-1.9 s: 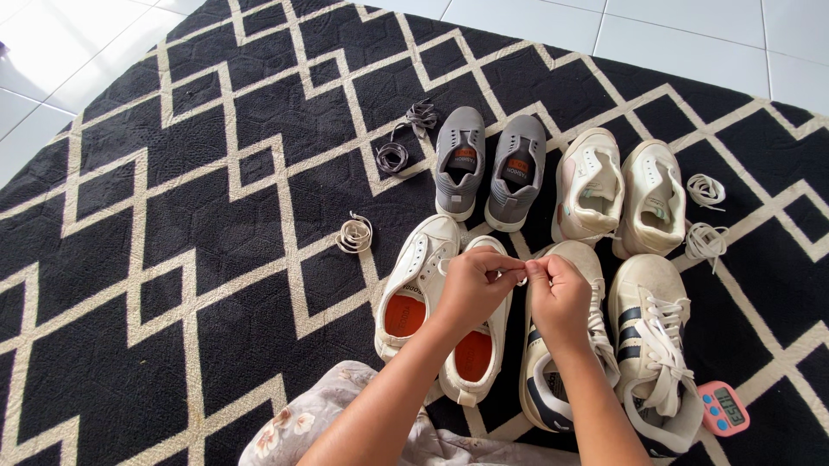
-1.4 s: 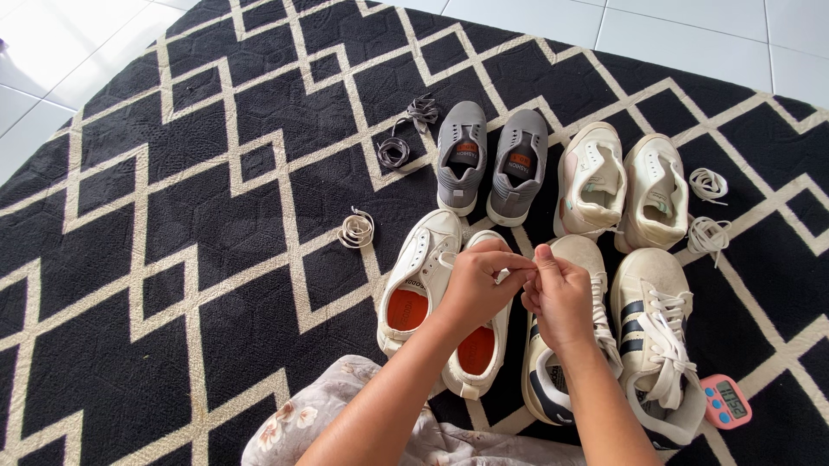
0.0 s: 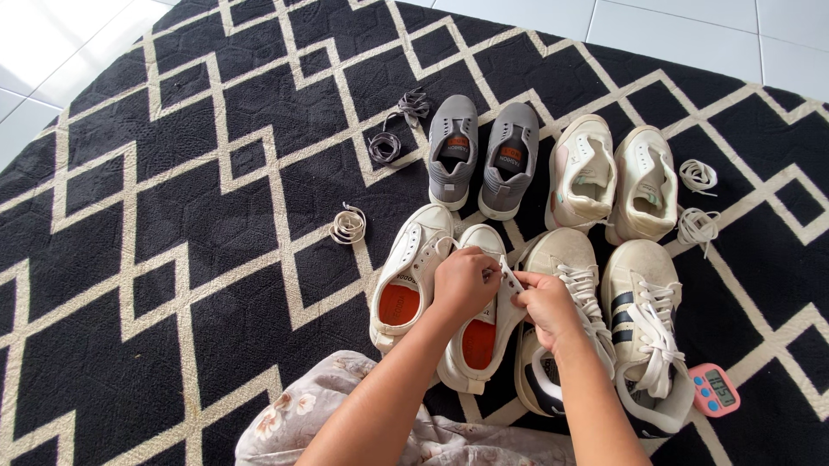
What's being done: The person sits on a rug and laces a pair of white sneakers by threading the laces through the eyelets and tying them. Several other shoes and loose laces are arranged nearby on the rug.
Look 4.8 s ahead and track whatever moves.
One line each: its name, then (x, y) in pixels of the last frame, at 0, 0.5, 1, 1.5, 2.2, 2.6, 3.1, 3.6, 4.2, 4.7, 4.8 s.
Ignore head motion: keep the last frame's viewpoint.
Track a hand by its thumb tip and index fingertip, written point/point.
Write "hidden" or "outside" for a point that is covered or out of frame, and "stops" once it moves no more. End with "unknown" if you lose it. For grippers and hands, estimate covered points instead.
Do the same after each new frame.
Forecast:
white shoelace: (490, 271) (491, 271) (490, 266) (495, 269) (494, 265) (545, 263) (539, 286) (502, 268) (535, 268) (527, 284) (531, 276)
left hand: (497, 273)/(495, 270) (499, 274)/(494, 271) (489, 266)/(484, 276) (491, 271)/(486, 279) (484, 287)/(493, 253) (463, 262)/(467, 232) (471, 276)/(482, 254) (472, 262)/(479, 248) (491, 263)/(493, 252) (531, 257)/(541, 261) (537, 264)/(544, 265)
right hand: (512, 299)/(502, 275) (513, 300)/(506, 276) (492, 316)/(487, 286) (501, 276)/(500, 275) (508, 269)/(514, 271) (647, 233)/(643, 237) (647, 274)/(641, 278) (520, 290)/(511, 265) (619, 266)/(619, 288) (561, 277)/(548, 275) (552, 280)/(541, 274)

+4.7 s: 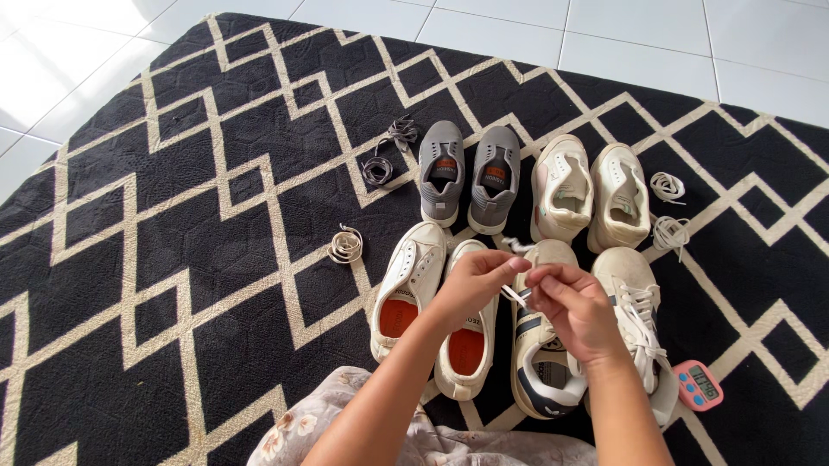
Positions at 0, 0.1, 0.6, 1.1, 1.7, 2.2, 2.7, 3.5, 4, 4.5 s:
white shoelace: (517, 287) (519, 279) (519, 278) (518, 288) (515, 285) (514, 285) (497, 272) (476, 271) (463, 267) (464, 267)
left hand: (519, 261)/(529, 265) (525, 267)/(532, 268) (521, 282)/(516, 278) (524, 264)/(525, 264) (519, 256)/(528, 260) (517, 274)/(511, 272) (496, 248)/(495, 275) (469, 287)/(461, 275) (456, 271)/(460, 271) (455, 271)/(459, 268)
right hand: (548, 279)/(536, 278) (540, 282)/(529, 277) (518, 291)/(506, 257) (530, 273)/(522, 273) (531, 275)/(522, 274) (525, 274)/(518, 281) (499, 268)/(496, 265) (489, 268)/(487, 268) (471, 270)/(472, 271) (468, 269)/(469, 271)

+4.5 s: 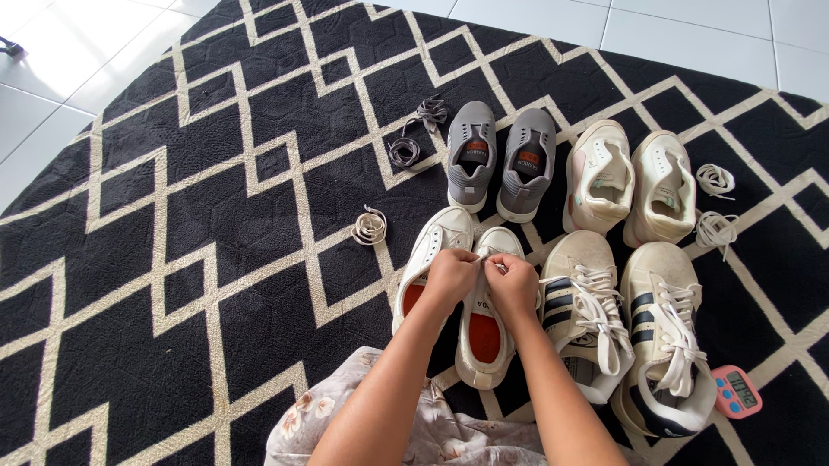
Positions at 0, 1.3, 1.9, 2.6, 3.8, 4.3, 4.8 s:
white shoelace: (483, 259) (470, 256) (440, 246) (489, 263) (509, 271) (507, 272) (500, 271)
left hand: (474, 263)/(477, 260) (433, 222)/(439, 229) (357, 208)/(364, 205) (471, 234)/(478, 235) (509, 280)/(505, 275) (504, 272)/(504, 274) (499, 272)/(498, 279)
right hand: (487, 261)/(488, 263) (480, 290)/(515, 262) (492, 290)/(502, 289) (510, 287)/(507, 289) (530, 289)/(521, 280) (514, 287)/(508, 283) (509, 280)/(503, 277)

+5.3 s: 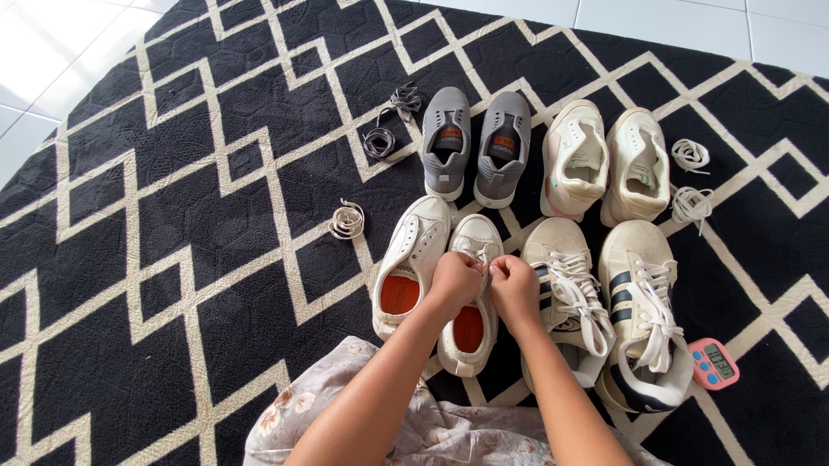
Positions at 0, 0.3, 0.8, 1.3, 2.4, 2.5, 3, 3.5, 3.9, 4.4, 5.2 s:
white shoelace: (483, 261) (484, 259) (505, 265) (520, 270) (519, 260) (519, 260) (513, 269) (526, 275) (511, 270) stops
left hand: (480, 267)/(482, 271) (480, 272)/(480, 277) (450, 241)/(452, 230) (477, 286)/(488, 254) (474, 270)/(465, 269) (474, 272)/(466, 271) (510, 243)/(516, 234) (526, 271)/(529, 259) (523, 264)/(526, 261) (523, 275)/(528, 260) (514, 277)/(516, 261)
right hand: (493, 267)/(492, 272) (490, 262)/(494, 266) (552, 256)/(549, 258) (613, 250)/(610, 251) (604, 244)/(594, 253) (618, 243)/(601, 243) (561, 251)/(562, 241) (545, 250)/(527, 267) (532, 269)/(522, 268) (522, 268)/(518, 277) (519, 269)/(517, 275)

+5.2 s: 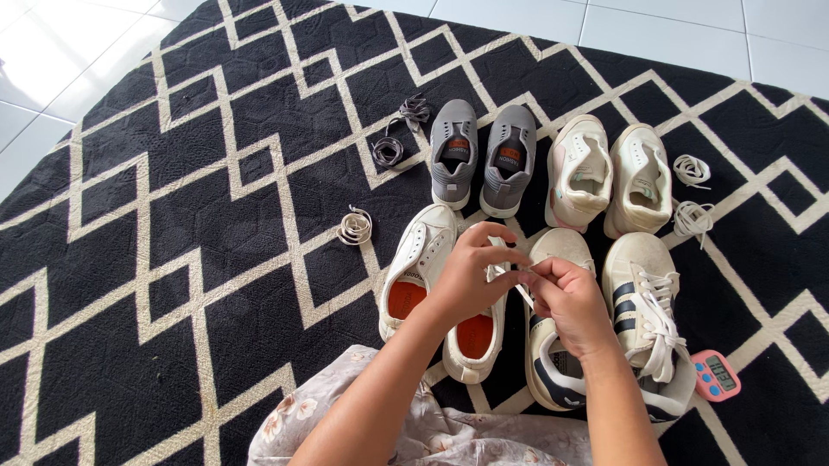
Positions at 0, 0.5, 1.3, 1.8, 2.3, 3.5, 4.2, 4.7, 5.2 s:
white shoelace: (517, 277) (510, 273) (512, 279) (519, 276) (501, 267) (472, 263) (477, 265) stops
left hand: (522, 281)/(524, 265) (524, 282)/(527, 271) (511, 284)/(522, 264) (514, 263)/(507, 270) (500, 246)/(495, 282) (467, 271)/(465, 262) (468, 263)/(468, 262) (454, 244)/(458, 245) (462, 256)/(466, 257)
right hand: (526, 274)/(524, 280) (519, 282)/(506, 252) (532, 278)/(527, 286) (514, 281)/(513, 261) (505, 268)/(503, 272) (480, 265)/(482, 266) (480, 266)/(475, 266) (479, 276)/(495, 260) (480, 287)/(497, 266)

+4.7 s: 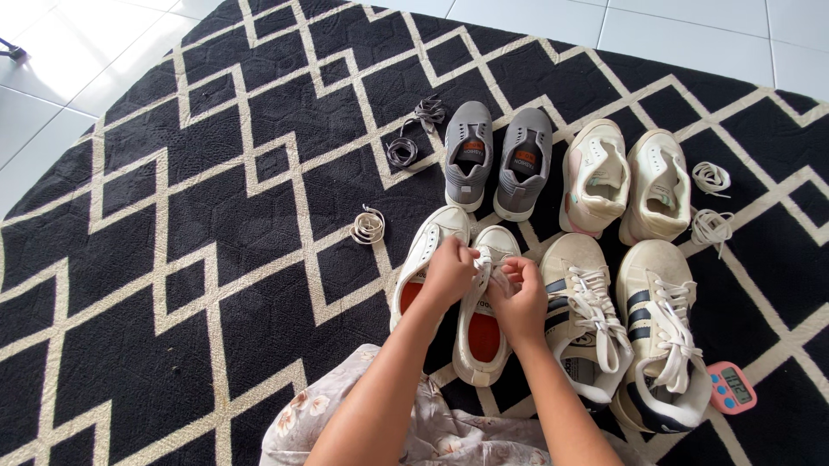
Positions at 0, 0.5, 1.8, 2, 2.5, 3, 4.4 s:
white shoelace: (487, 267) (491, 267) (505, 272) (505, 272) (504, 271) (497, 271) (489, 277)
left hand: (465, 247)/(468, 247) (472, 259)/(476, 260) (499, 279)/(499, 274) (499, 277)/(498, 273) (499, 282)/(498, 278) (508, 276)/(508, 274) (509, 274)/(509, 269)
right hand: (490, 279)/(506, 264) (491, 290)/(508, 270) (514, 291)/(513, 283) (515, 292)/(514, 284) (513, 291)/(514, 283) (509, 278)/(502, 277) (531, 257)/(520, 285)

